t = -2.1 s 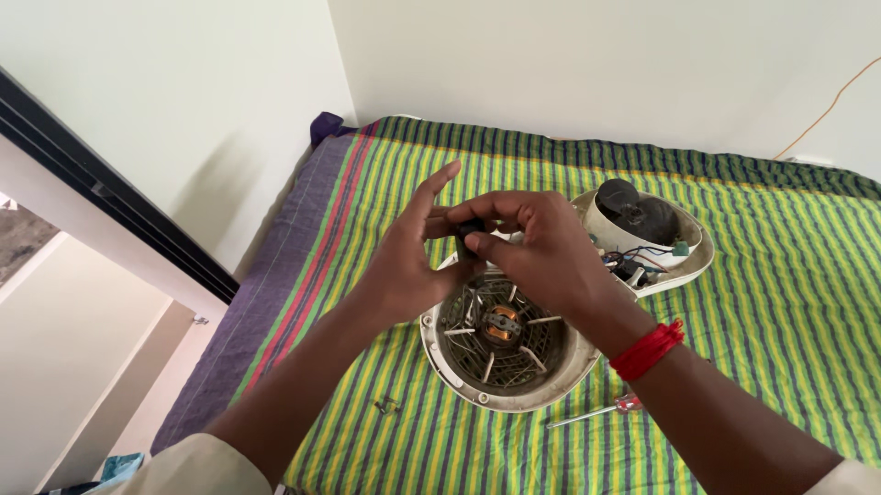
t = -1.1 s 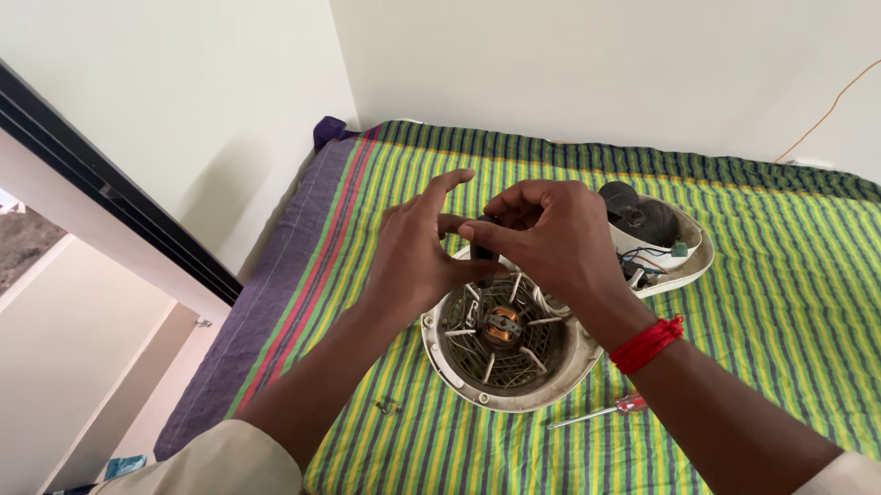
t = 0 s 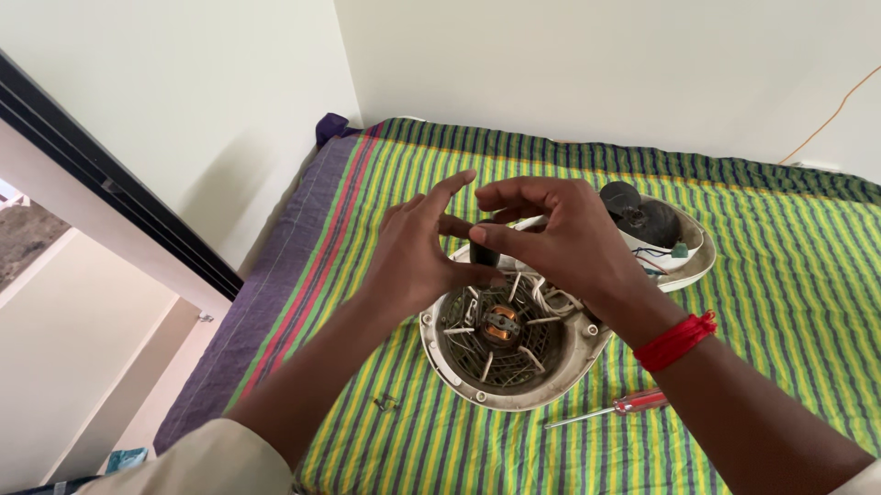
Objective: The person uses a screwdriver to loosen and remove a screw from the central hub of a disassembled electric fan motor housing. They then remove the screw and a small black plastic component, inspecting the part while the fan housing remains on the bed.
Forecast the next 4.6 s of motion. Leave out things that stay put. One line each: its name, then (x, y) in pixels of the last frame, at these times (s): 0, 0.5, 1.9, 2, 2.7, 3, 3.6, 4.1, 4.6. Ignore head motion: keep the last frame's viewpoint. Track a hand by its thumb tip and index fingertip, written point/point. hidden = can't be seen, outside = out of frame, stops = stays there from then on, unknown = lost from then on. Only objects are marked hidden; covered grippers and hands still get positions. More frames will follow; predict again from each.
left hand: (501, 284)/(471, 174) (508, 271)/(487, 184) (507, 285)/(471, 163) (499, 281)/(472, 166) (503, 279)/(459, 158) (509, 278)/(472, 180) (490, 272)/(465, 163) (499, 282)/(466, 170) (518, 284)/(478, 216)
right hand: (477, 235)/(482, 203) (484, 241)/(474, 210) (491, 238)/(489, 216) (494, 237)/(485, 212) (490, 233)/(497, 206) (481, 238)/(497, 219) (492, 245)/(470, 219) (494, 243)/(472, 223) (476, 245)/(483, 231)

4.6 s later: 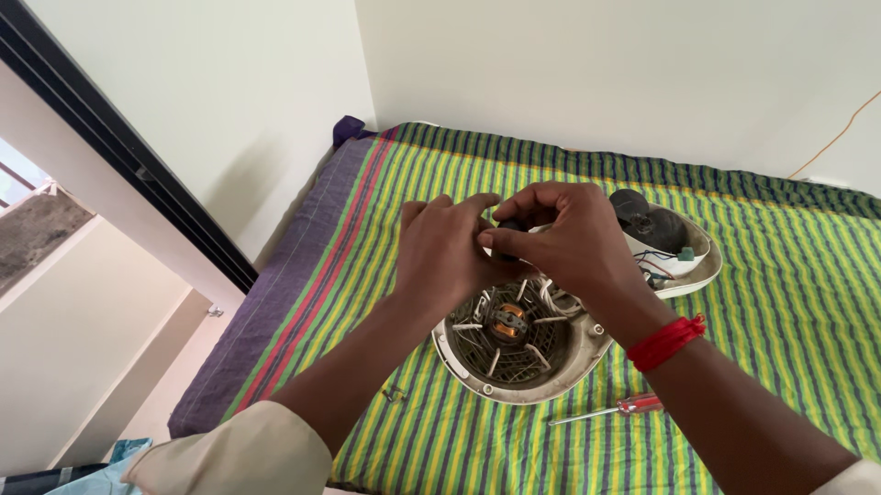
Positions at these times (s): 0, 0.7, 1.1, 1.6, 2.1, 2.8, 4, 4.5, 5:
black-handled screwdriver: (505, 250) (499, 250) (495, 248) (491, 248) (496, 243) (491, 244) (490, 245) (488, 247) (499, 255)
left hand: (528, 278)/(492, 212) (502, 270)/(482, 158) (518, 277)/(483, 172) (521, 274)/(491, 158) (506, 265)/(484, 170) (522, 275)/(504, 179) (512, 277)/(501, 240) (500, 277)/(487, 240) (534, 287)/(491, 255)
right hand: (490, 237)/(496, 225) (503, 245)/(470, 225) (488, 235)/(494, 211) (497, 238)/(479, 210) (495, 234)/(487, 176) (500, 229)/(484, 204) (496, 234)/(484, 204) (496, 229)/(486, 195) (481, 244)/(498, 224)

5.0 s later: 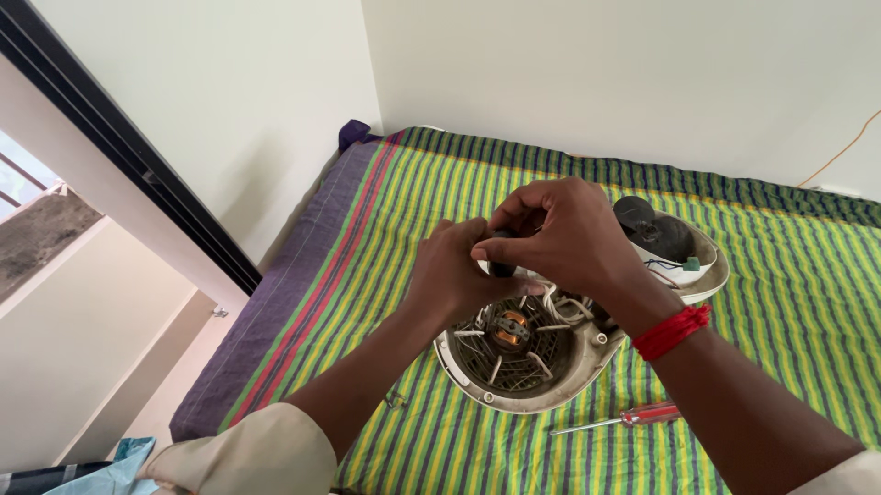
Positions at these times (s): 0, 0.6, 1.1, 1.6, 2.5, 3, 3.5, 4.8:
left hand: (536, 296)/(493, 263) (494, 271)/(454, 177) (523, 285)/(500, 250) (499, 283)/(498, 256) (522, 280)/(497, 254) (491, 279)/(496, 250) (523, 282)/(506, 257) (519, 278)/(500, 251)
right hand: (482, 253)/(500, 233) (500, 241)/(462, 197) (480, 245)/(502, 220) (497, 244)/(477, 213) (481, 243)/(501, 223) (505, 244)/(474, 222) (481, 254)/(494, 228) (484, 244)/(499, 219)

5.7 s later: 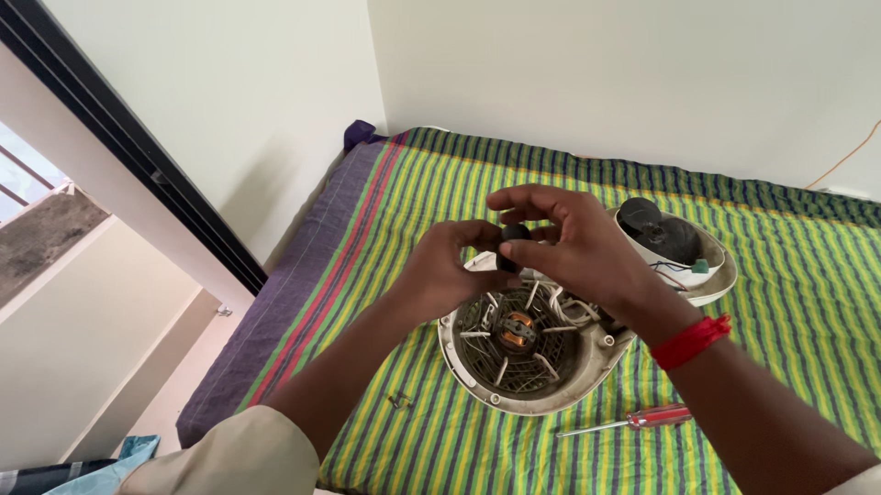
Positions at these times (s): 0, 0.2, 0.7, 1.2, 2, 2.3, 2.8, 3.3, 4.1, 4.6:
black-handled screwdriver: (511, 257) (512, 252) (508, 258) (511, 252) (617, 210) (653, 212) (647, 228) (606, 219) (507, 262) (502, 259)
left hand: (513, 286)/(506, 248) (531, 285)/(511, 252) (497, 325)/(491, 292) (479, 327)/(483, 334) (482, 336)/(484, 337) (490, 341)/(487, 337) (492, 342)/(487, 340) (491, 337)/(489, 333) (505, 302)/(502, 291) (503, 298)/(501, 286)
right hand: (511, 248)/(494, 207) (495, 256)/(505, 222) (514, 247)/(508, 210) (529, 235)/(503, 197) (667, 156)/(685, 93) (703, 149)/(731, 84) (693, 165)/(719, 103) (638, 173)/(655, 125) (518, 246)/(513, 211) (511, 243)/(506, 208)

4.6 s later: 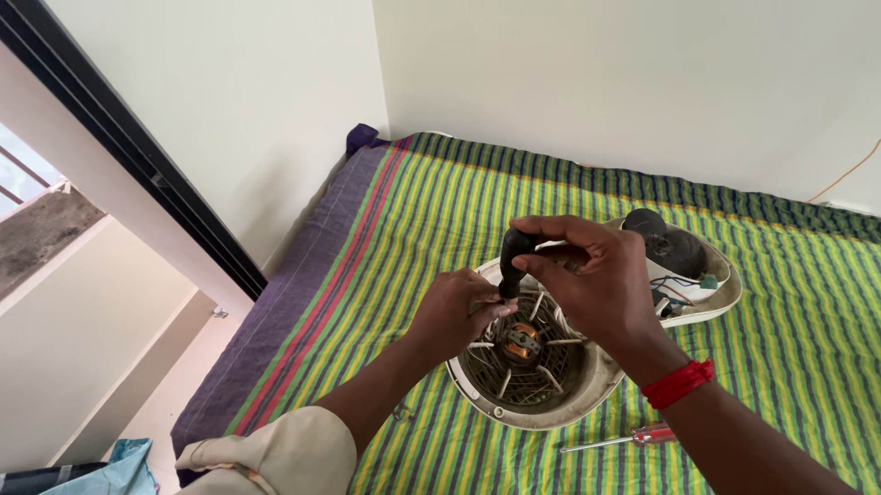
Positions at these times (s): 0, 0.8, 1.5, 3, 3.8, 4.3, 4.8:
left hand: (511, 313)/(509, 301) (509, 315)/(501, 302) (502, 304)/(508, 272) (514, 298)/(523, 262) (548, 312)/(538, 252) (518, 299)/(532, 227) (551, 304)/(532, 246)
right hand: (523, 261)/(519, 225) (520, 265)/(517, 232) (523, 255)/(499, 241) (532, 260)/(502, 226) (517, 264)/(519, 244) (535, 263)/(503, 235) (509, 263)/(538, 249)

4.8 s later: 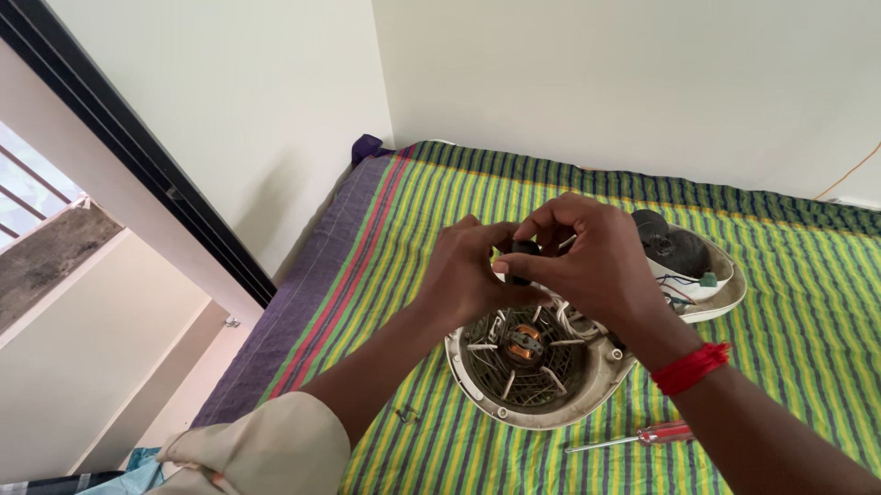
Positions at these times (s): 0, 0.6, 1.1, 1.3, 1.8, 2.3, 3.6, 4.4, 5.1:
left hand: (548, 302)/(529, 245) (515, 295)/(515, 202) (540, 303)/(518, 262) (555, 306)/(510, 275) (532, 304)/(532, 224) (526, 303)/(521, 228) (522, 281)/(525, 211) (549, 295)/(512, 257) (518, 290)/(519, 253)
right hand: (505, 262)/(533, 248) (529, 263)/(503, 243) (520, 259)/(532, 238) (512, 270)/(530, 250) (525, 266)/(517, 245) (540, 270)/(516, 242) (536, 258)/(500, 220) (511, 259)/(528, 244) (523, 259)/(500, 244)

